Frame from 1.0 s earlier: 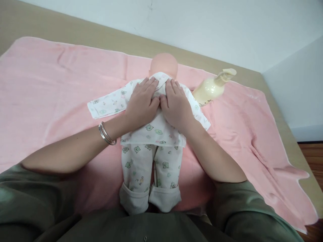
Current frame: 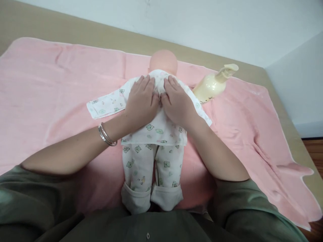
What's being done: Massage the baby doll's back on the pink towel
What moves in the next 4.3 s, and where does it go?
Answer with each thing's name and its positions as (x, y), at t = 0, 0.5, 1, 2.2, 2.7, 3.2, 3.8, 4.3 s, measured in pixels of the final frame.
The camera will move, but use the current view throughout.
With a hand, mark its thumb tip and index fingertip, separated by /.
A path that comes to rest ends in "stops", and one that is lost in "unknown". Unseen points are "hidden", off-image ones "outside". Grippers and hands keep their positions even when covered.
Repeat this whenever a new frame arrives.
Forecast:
left hand: (158, 93)/(154, 79) (153, 87)/(152, 75) (158, 91)/(156, 79) (153, 89)/(150, 76) (153, 91)/(152, 78) (158, 101)/(159, 84) (152, 90)/(153, 76) (158, 99)/(160, 83)
right hand: (162, 94)/(163, 79) (161, 101)/(161, 84) (161, 97)/(165, 81) (156, 105)/(158, 86) (159, 101)/(163, 82) (167, 92)/(170, 75) (161, 91)/(166, 76) (162, 92)/(167, 76)

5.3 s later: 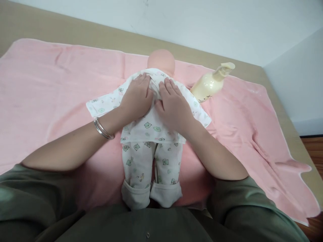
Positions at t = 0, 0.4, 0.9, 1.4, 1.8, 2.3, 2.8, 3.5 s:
left hand: (153, 88)/(148, 76) (157, 98)/(155, 80) (154, 86)/(153, 76) (155, 86)/(154, 77) (153, 88)/(154, 77) (155, 87)/(156, 77) (150, 78)/(152, 75) unknown
right hand: (158, 99)/(159, 81) (160, 92)/(165, 76) (159, 91)/(158, 77) (161, 92)/(159, 76) (158, 93)/(157, 77) (160, 91)/(156, 72) (187, 70)/(185, 33) (212, 43)/(212, 28)

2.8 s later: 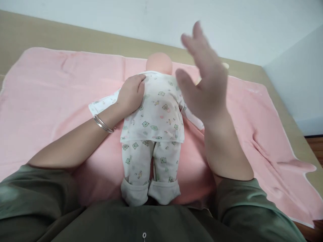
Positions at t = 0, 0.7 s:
right hand: (180, 71)/(177, 37) (205, 46)/(205, 31)

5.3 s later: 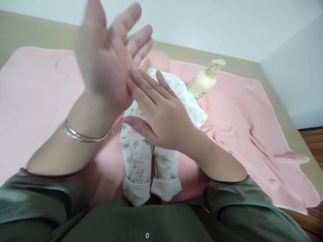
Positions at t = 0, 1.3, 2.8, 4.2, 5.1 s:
left hand: outside/(139, 4) (146, 82)/(148, 77) unknown
right hand: (113, 115)/(115, 98) (152, 99)/(159, 82) (157, 97)/(156, 83) (157, 92)/(154, 87) (160, 84)/(157, 85)

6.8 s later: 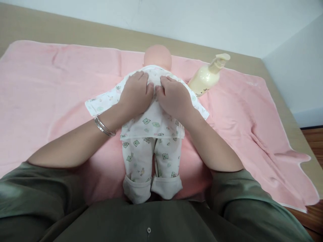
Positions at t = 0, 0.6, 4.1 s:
right hand: (159, 83)/(157, 88) (155, 91)/(157, 79) (209, 43)/(203, 21)

